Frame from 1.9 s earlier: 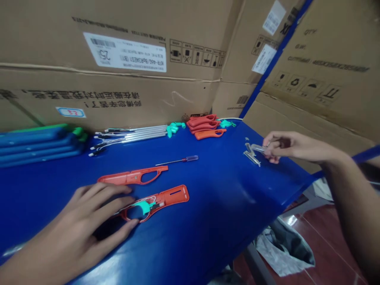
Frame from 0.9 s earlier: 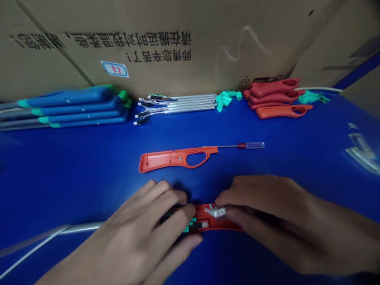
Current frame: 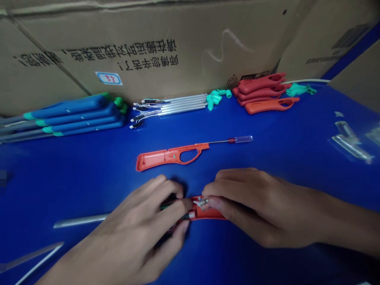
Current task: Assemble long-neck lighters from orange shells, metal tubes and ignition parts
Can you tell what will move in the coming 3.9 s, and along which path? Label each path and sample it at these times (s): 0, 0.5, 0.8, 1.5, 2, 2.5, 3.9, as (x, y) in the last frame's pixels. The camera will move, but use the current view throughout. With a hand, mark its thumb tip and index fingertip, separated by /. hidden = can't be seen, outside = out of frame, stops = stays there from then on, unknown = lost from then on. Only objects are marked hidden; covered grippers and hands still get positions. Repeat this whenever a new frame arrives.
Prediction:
clear lighter gas tank: (207, 202) (207, 200) (206, 201) (212, 200) (213, 201) (221, 185) (218, 238)
orange lighter shell with metal tube and green trigger: (184, 209) (184, 210) (182, 212) (175, 216) (176, 216) (172, 218) (170, 218)
left hand: (181, 219)/(190, 218) (180, 219)/(190, 215) (182, 219)/(188, 219) (179, 220)/(181, 216) (182, 221)/(185, 215) (183, 221)/(186, 209) (173, 223)/(160, 216)
right hand: (216, 202)/(210, 212) (219, 203)/(203, 207) (216, 205)/(201, 207) (215, 208)/(204, 210) (214, 207)/(204, 211) (220, 188)/(203, 174) (196, 229)/(190, 240)

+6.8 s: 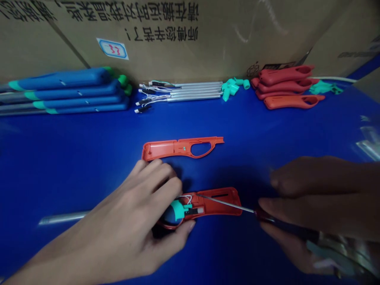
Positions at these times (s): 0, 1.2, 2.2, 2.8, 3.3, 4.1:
clear lighter gas tank: (343, 255) (342, 259) (329, 238) (328, 235) (333, 236) (335, 236)
left hand: (183, 212)/(179, 202) (184, 211)/(181, 202) (184, 213)/(180, 204) (184, 213)/(178, 206) (184, 215)/(175, 208) (184, 215)/(193, 206)
right hand: (261, 218)/(288, 226) (263, 224)/(291, 234) (265, 226)/(268, 216) (268, 231)/(265, 216) (267, 221)/(263, 212) (267, 228)/(258, 212)

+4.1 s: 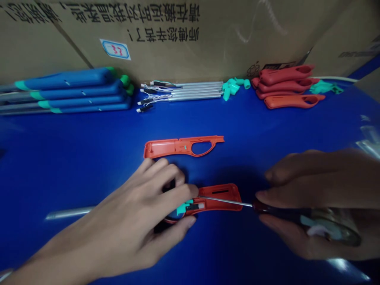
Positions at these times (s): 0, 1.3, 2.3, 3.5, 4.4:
clear lighter gas tank: (332, 227) (323, 222) (331, 229) (329, 232) hidden
left hand: (187, 210)/(195, 202) (186, 212)/(194, 198) (183, 213)/(192, 199) (182, 216)/(189, 188) (184, 211)/(191, 203)
right hand: (267, 222)/(259, 206) (259, 207)/(267, 211) (258, 209)/(264, 210) (263, 216)/(264, 217) unknown

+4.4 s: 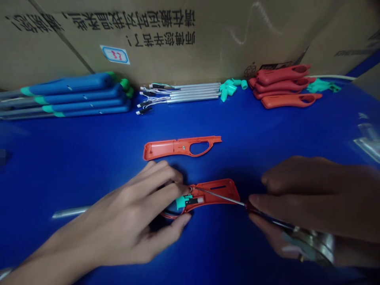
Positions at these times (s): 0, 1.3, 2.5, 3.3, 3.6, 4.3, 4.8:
clear lighter gas tank: hidden (252, 192) (249, 187) (250, 197) (247, 201) (249, 188) (248, 192)

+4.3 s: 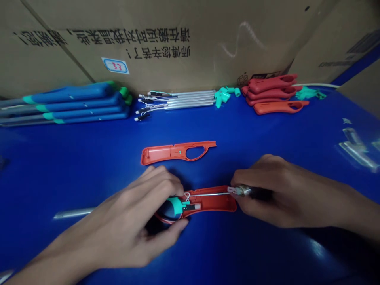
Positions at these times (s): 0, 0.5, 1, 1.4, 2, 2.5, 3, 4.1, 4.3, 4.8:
clear lighter gas tank: (242, 191) (242, 194) (244, 204) (243, 201) (248, 204) (246, 207) (241, 202) (232, 211) (232, 208) (233, 206)
right hand: (237, 198)/(245, 207) (238, 197)/(243, 209) (243, 200)/(247, 214) (240, 198)/(247, 214) (240, 196)/(252, 213) (237, 196)/(250, 213) (239, 198)/(244, 208) (242, 205)/(238, 218) (230, 204)/(240, 213) (231, 199)/(238, 210)

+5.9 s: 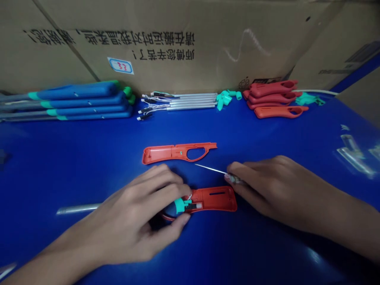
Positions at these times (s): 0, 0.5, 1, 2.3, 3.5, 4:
clear lighter gas tank: (234, 179) (235, 194) (216, 215) (208, 216) (221, 210) (219, 214)
small purple-handled screwdriver: (222, 173) (220, 171) (212, 170) (214, 172) (220, 167) (222, 168)
orange lighter shell with metal tube and green trigger: (180, 205) (181, 208) (181, 210) (181, 210) (181, 211) (182, 214)
left hand: (183, 209)/(195, 197) (184, 217)/(191, 201) (185, 220)/(190, 204) (186, 219)/(188, 206) (182, 220)/(208, 209) (186, 223)/(205, 216)
right hand: (230, 181)/(231, 182) (227, 189)/(218, 189) (210, 199)/(192, 203) (209, 197)/(195, 206) (208, 201)/(200, 202) (217, 211)/(210, 213)

